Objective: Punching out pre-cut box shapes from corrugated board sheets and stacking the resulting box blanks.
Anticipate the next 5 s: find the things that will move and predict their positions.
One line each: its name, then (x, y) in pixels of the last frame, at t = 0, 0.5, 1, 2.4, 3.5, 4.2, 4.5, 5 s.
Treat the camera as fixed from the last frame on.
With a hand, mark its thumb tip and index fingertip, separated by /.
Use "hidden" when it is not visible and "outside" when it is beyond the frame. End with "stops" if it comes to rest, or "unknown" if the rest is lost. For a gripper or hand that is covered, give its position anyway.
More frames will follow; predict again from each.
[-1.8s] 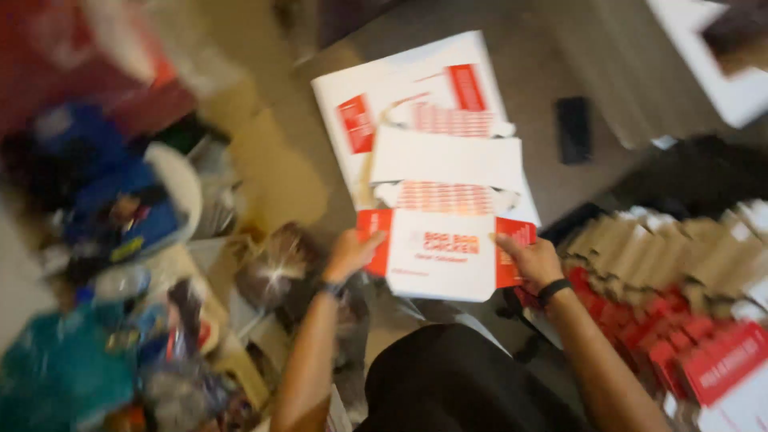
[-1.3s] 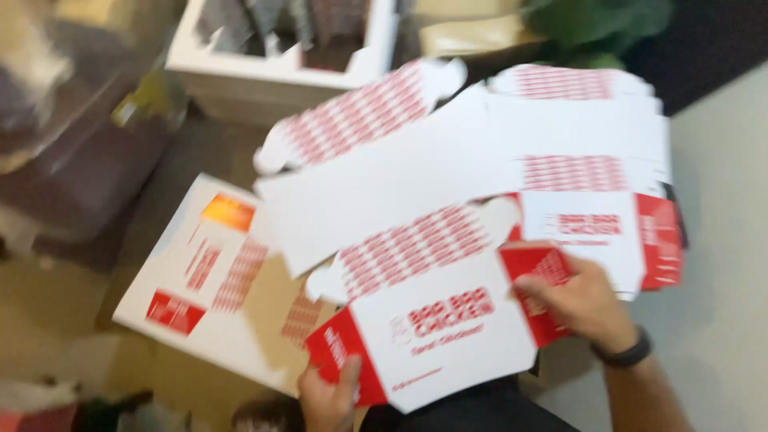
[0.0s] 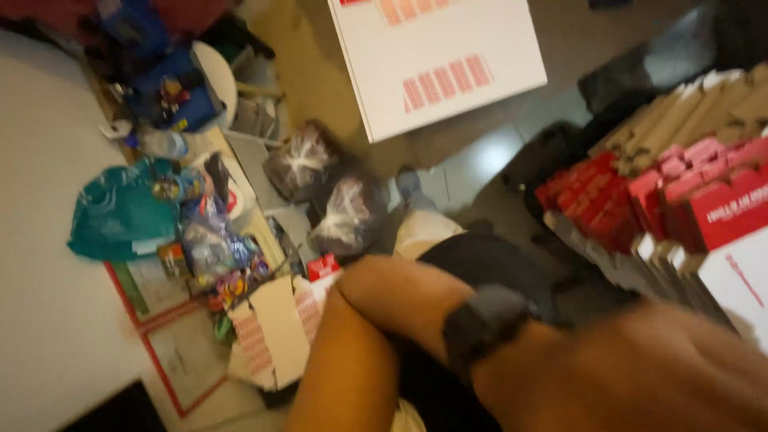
batch of printed pre-cut board sheets: (434, 42) (434, 42) (434, 42) (445, 16) (433, 19) (429, 17) (428, 13) (426, 10)

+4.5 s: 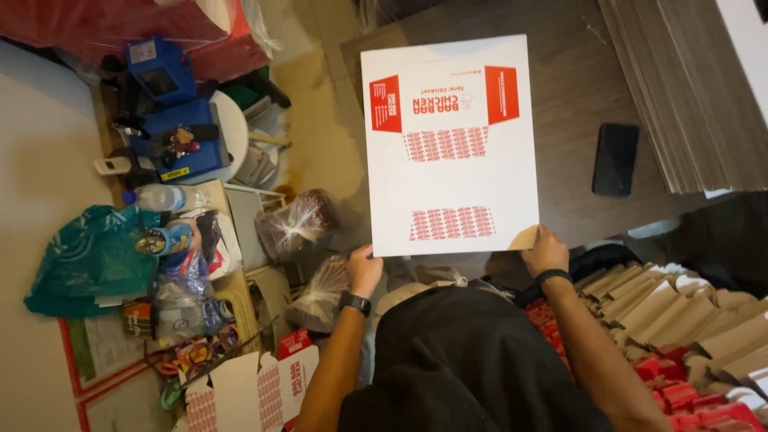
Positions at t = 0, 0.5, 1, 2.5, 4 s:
batch of printed pre-cut board sheets: (449, 148) (449, 147) (448, 146) (446, 172) (440, 169)
left hand: (381, 258)/(379, 244) (391, 246)/(379, 239) (392, 245)/(379, 243) (389, 238)/(384, 244) (409, 248)/(403, 256)
right hand: (526, 248)/(538, 226) (521, 252)/(539, 226) (517, 254)/(539, 228) (508, 219)/(506, 228) (420, 258)/(411, 197)

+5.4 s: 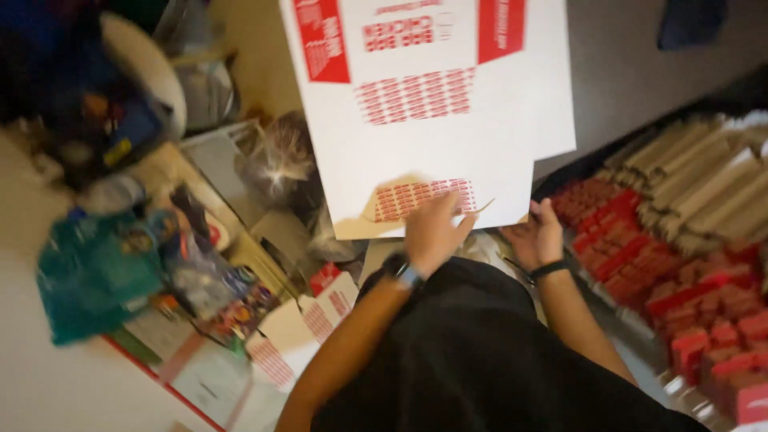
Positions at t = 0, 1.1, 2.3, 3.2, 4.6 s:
left hand: (474, 216)/(460, 209) (477, 205)/(495, 131) (510, 154)/(436, 90) (503, 151)/(438, 90) (372, 179)/(353, 168)
right hand: (537, 199)/(527, 199) (514, 191)/(514, 195) (511, 159)/(523, 149) (507, 170)/(519, 164) (384, 190)/(400, 198)

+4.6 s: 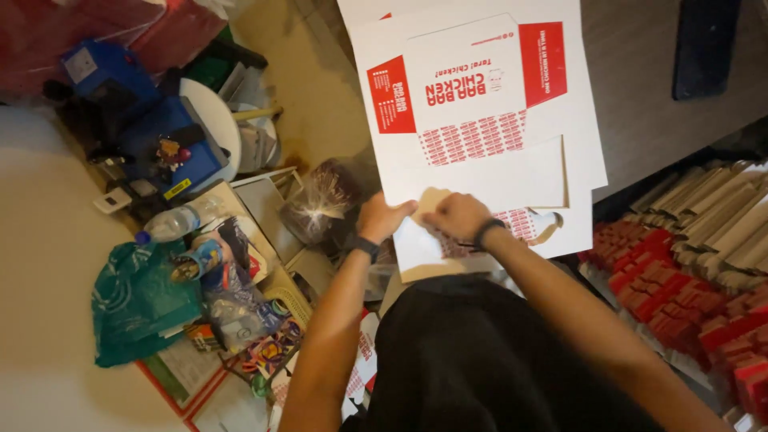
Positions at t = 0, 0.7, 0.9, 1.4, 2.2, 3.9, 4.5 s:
batch of printed pre-cut board sheets: (474, 134) (476, 134) (476, 135) (474, 128) (480, 117) (518, 110) (526, 104)
left hand: (417, 205)/(396, 198) (411, 209)/(398, 211) (413, 215)/(398, 212) (444, 231)/(407, 254) (437, 242)/(408, 253) (445, 210)/(430, 222) (457, 208)/(441, 220)
right hand: (427, 216)/(440, 225) (412, 221)/(433, 217) (411, 210)/(434, 204) (425, 246)/(454, 235) (429, 227)/(443, 213) (498, 134)/(500, 125) (465, 216)/(478, 213)

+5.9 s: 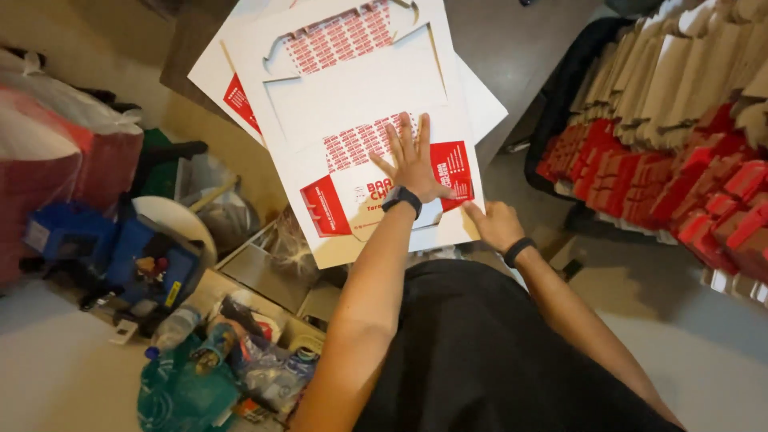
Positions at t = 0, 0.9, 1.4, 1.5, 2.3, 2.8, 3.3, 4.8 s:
batch of printed pre-cut board sheets: (366, 126) (365, 132) (374, 124) (371, 121) (371, 123) (372, 131) (355, 126) (386, 126)
left hand: (450, 200)/(423, 121) (432, 182)/(414, 107) (440, 174)/(418, 105) (443, 176)/(419, 106) (433, 163)/(419, 105) (420, 142)/(405, 96) (432, 96)/(387, 56) (323, 165)/(314, 176)
right hand: (463, 204)/(473, 224) (445, 144)/(461, 147) (476, 103)/(457, 145) (470, 96)/(459, 136) (443, 138)/(451, 141) (451, 135)/(465, 132) (438, 146)/(455, 139) (329, 146)/(344, 168)

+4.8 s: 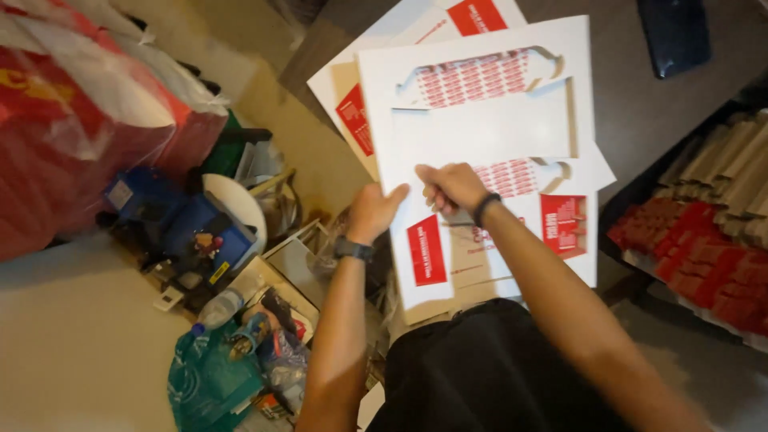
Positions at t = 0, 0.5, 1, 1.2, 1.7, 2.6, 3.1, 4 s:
batch of printed pre-cut board sheets: (486, 162) (481, 161) (484, 161) (487, 160) (478, 167) (483, 160) (483, 152) (506, 148)
left hand: (413, 186)/(396, 193) (406, 184)/(390, 191) (404, 182)/(391, 187) (406, 187)/(393, 192) (402, 190)/(386, 199) (412, 199)/(394, 198) (423, 207)/(411, 208) (466, 244)/(433, 242)
right hand: (426, 170)/(434, 193) (419, 190)/(433, 213) (413, 196)/(427, 212) (414, 199)/(428, 213) (411, 199)/(423, 214) (422, 200)/(428, 215) (427, 239)/(445, 247) (440, 221)/(439, 225)

